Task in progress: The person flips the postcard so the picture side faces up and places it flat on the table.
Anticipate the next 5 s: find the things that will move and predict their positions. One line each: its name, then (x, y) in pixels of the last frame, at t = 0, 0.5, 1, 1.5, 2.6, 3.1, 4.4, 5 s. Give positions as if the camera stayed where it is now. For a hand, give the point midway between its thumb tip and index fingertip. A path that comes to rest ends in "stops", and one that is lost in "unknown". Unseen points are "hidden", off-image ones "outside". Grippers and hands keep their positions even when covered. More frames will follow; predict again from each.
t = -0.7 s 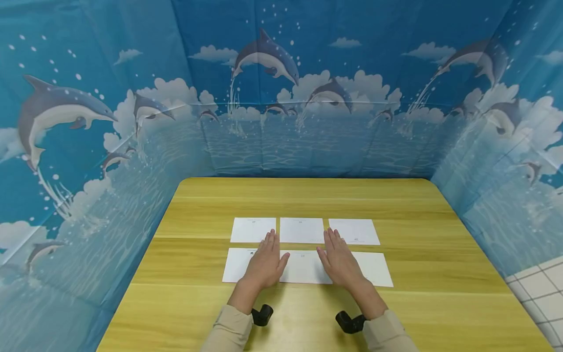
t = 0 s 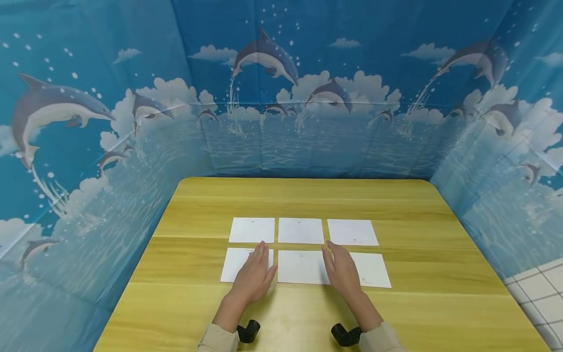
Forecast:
left hand: (280, 256) (263, 272) (251, 272) (235, 267) (228, 264) (229, 261) stops
right hand: (334, 245) (330, 257) (315, 266) (301, 266) (281, 261) stops

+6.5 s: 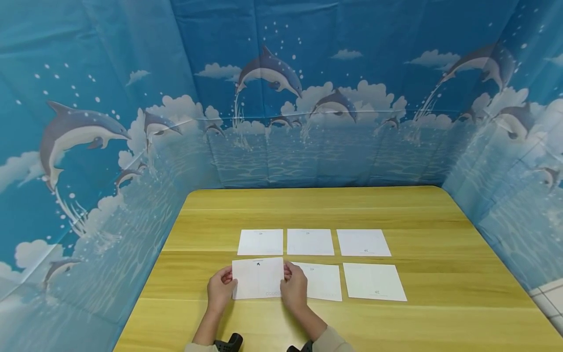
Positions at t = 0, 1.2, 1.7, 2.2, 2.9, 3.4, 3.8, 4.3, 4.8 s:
cream postcard with red calligraphy: (258, 278) (256, 280) (255, 285) (255, 292) (253, 299) (251, 299) (249, 293) (250, 288) (252, 286)
left hand: (243, 274) (239, 280) (238, 285) (237, 296) (235, 303) (232, 303) (232, 298) (233, 292) (234, 291)
right hand: (294, 272) (290, 277) (290, 281) (290, 288) (288, 296) (286, 295) (284, 292) (284, 286) (285, 284)

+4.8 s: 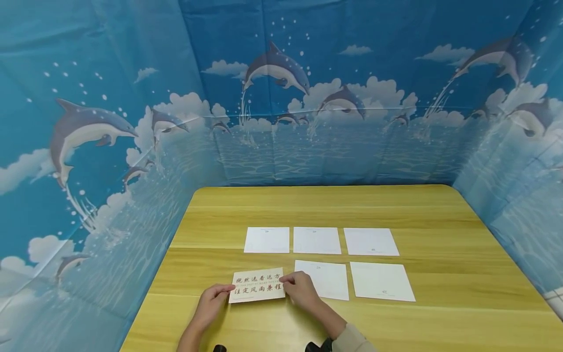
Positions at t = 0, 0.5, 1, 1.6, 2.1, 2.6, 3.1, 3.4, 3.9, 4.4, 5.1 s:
left hand: (240, 289) (243, 283) (246, 282) (246, 281) (245, 284) (244, 283) (244, 283) (244, 282) (264, 271) (291, 273) (299, 275)
right hand: (291, 283) (289, 281) (291, 278) (292, 278) (292, 279) (291, 278) (290, 277) (292, 276) (309, 274) (334, 274) (353, 278)

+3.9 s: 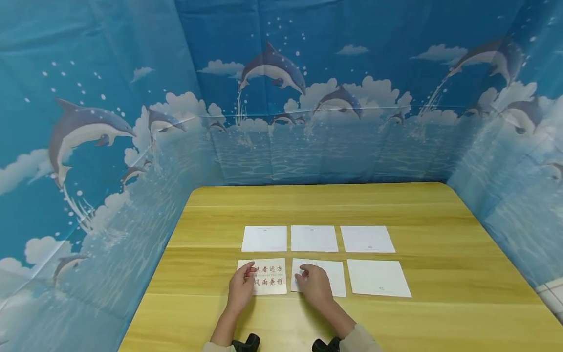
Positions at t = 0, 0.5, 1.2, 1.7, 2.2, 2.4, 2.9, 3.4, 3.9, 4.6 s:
left hand: (262, 269) (289, 271) (297, 273) (298, 272) (299, 273) (301, 277) (301, 272) (303, 271) (301, 274) (300, 285)
right hand: (307, 272) (331, 271) (350, 276) (350, 276) (350, 276) (351, 276) (352, 276) (351, 274) (353, 277) (355, 288)

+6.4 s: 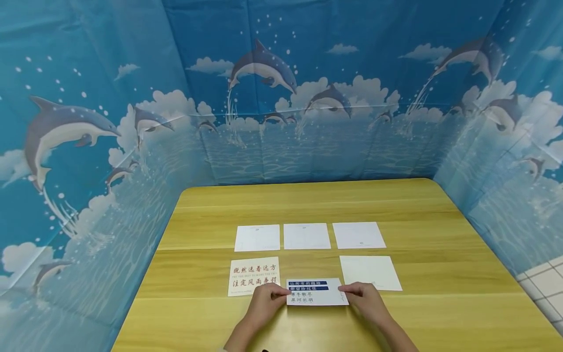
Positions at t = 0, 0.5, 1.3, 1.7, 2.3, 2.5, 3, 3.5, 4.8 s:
white postcard with blue stripes and text: (316, 291) (313, 280) (309, 274) stops
left hand: (298, 296) (295, 284) (294, 278) (295, 278) (295, 279) (295, 279) (296, 280) (295, 282) (322, 268)
right hand: (350, 292) (345, 281) (339, 276) (338, 276) (339, 277) (339, 278) (340, 278) (341, 277) (366, 274)

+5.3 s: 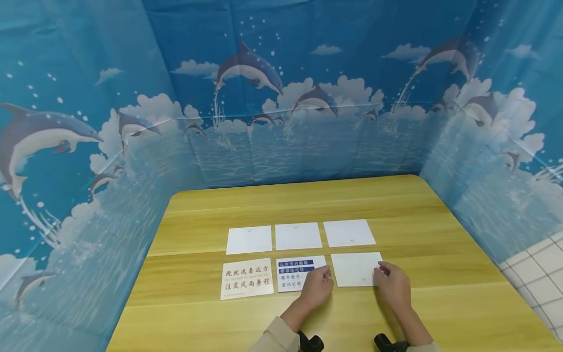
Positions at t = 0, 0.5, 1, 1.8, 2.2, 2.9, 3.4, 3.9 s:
off-white postcard: (359, 269) (359, 269) (359, 269) (360, 269) (363, 268) (367, 269) (368, 271) (370, 275)
left hand: (339, 280) (338, 281) (341, 279) (347, 276) (349, 269) (352, 275) stops
right hand: (385, 266) (397, 267) (393, 268) (394, 269) (393, 270) (397, 263) (402, 266) (406, 270)

